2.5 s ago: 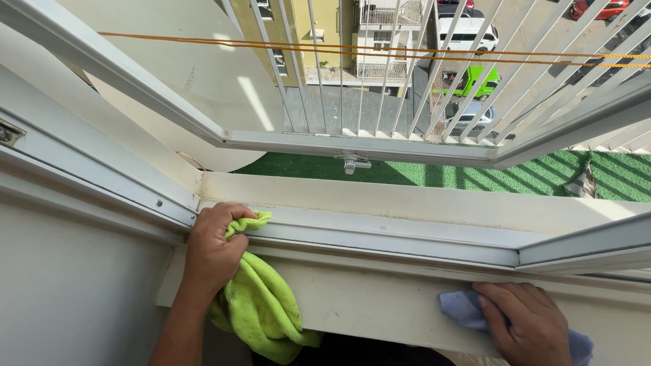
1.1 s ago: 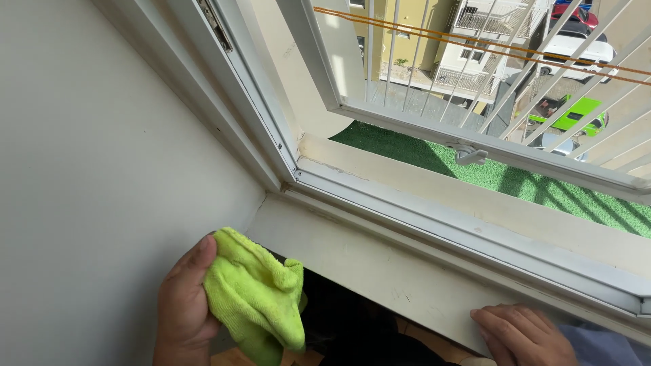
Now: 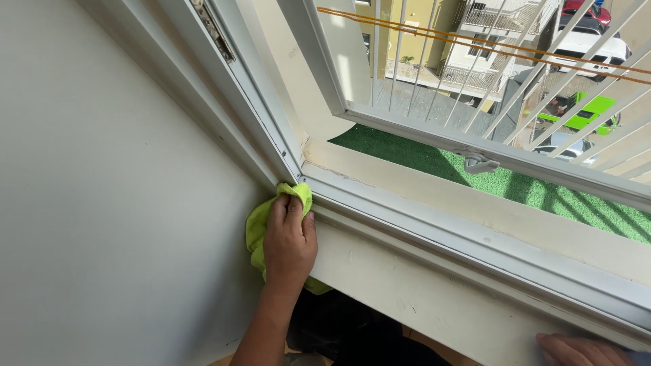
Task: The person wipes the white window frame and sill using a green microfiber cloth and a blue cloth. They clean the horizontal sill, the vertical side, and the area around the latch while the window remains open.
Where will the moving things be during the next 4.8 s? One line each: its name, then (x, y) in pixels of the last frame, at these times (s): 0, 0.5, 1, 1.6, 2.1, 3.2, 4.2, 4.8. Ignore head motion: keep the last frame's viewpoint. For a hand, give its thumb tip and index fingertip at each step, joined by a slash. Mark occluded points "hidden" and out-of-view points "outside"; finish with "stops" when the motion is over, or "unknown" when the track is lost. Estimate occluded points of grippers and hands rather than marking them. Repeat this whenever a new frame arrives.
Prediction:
green microfiber cloth: (271, 226) (269, 231) (283, 238) (277, 231) (271, 228) (273, 228) (290, 230) (276, 225)
left hand: (315, 217)/(303, 197) (310, 218)/(297, 198) (342, 246)/(332, 223) (344, 247)/(320, 221) (331, 234)/(298, 209) (332, 232)/(297, 204) (346, 251)/(329, 218) (326, 234)/(306, 205)
right hand: outside/(537, 339) (551, 363)/(538, 338) (549, 354)/(535, 336) (550, 352)/(538, 336) (542, 348)/(534, 333) (538, 337)/(534, 325) (531, 336)/(530, 321) (531, 333)/(530, 319)

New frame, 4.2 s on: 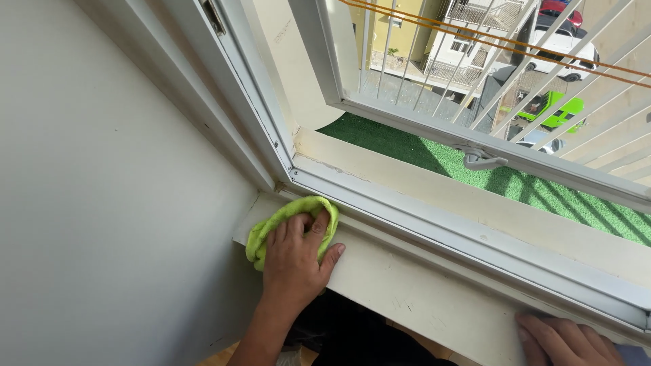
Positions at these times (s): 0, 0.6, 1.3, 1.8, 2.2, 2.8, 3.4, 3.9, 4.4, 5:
green microfiber cloth: (283, 224) (267, 218) (275, 225) (300, 237) (323, 249) (329, 253) (327, 249) (329, 252) (306, 246) (314, 248)
left hand: (341, 246)/(324, 211) (320, 228)/(299, 198) (334, 233)/(316, 207) (352, 244)/(357, 224) (387, 262)/(381, 234) (383, 257)/(392, 236) (374, 260)/(391, 234) (377, 255)/(391, 235) (333, 237)/(340, 214) (354, 240)/(360, 218)
right hand: (523, 329)/(522, 315) (523, 326)/(523, 312) (526, 328)/(521, 315) (527, 318)/(524, 313) (529, 316)/(523, 310) (530, 316)/(522, 309) (529, 318)/(523, 311) stops

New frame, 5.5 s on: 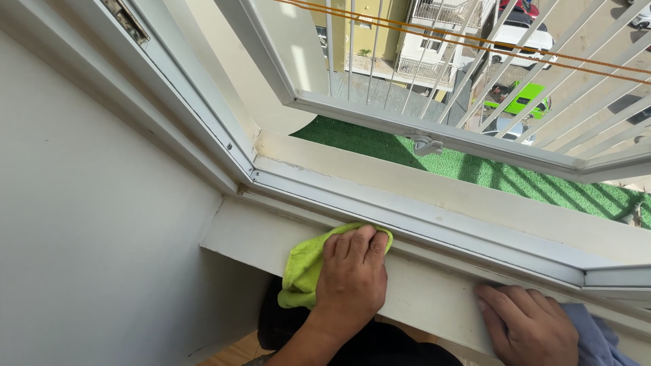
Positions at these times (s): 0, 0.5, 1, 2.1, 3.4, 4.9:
green microfiber cloth: (317, 262) (344, 269) (347, 274) (352, 266) (388, 273) (403, 297)
left hand: (376, 255)/(383, 234) (405, 258)/(416, 245) (424, 288)/(415, 251) (393, 275)/(390, 241) (406, 283)/(437, 255) (458, 301)/(483, 269)
right hand: (483, 294)/(481, 289) (484, 294)/(480, 290) (483, 298)/(478, 291) (483, 297)/(479, 289) (488, 295)/(483, 290) (552, 327)/(543, 316)

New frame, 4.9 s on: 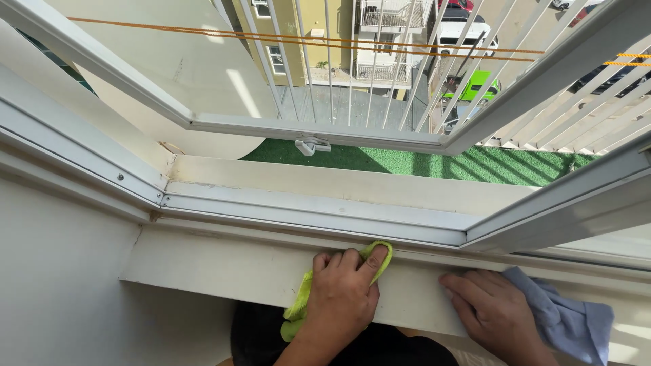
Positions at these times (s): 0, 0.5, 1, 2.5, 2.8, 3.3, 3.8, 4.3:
green microfiber cloth: (317, 289) (331, 292) (81, 228) (243, 272) (255, 276) (257, 276) (258, 278) (265, 276)
left hand: (370, 283)/(383, 249) (309, 261)/(321, 242) (102, 243)/(82, 194) (316, 269)/(317, 242) (382, 286)/(365, 263) (384, 285)/(368, 271) (381, 284)/(367, 280) (390, 281)/(376, 276)

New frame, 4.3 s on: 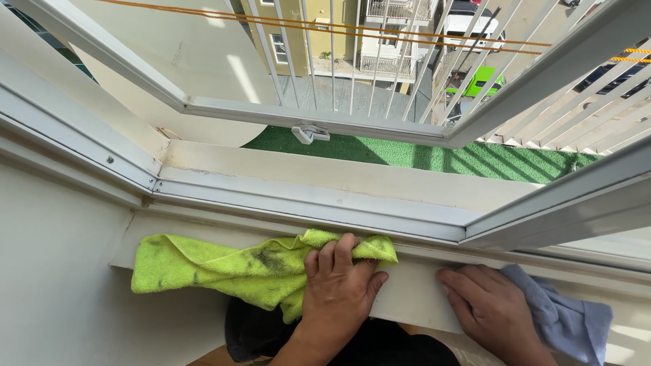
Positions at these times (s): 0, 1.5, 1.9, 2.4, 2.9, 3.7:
green microfiber cloth: (258, 266) (258, 268) (268, 270) (275, 274) (287, 276) (325, 277)
left hand: (385, 275)/(371, 270) (340, 273)/(373, 251) (353, 271)/(383, 251) (358, 267)/(383, 255) (352, 269)/(383, 259) (389, 266)/(407, 262)

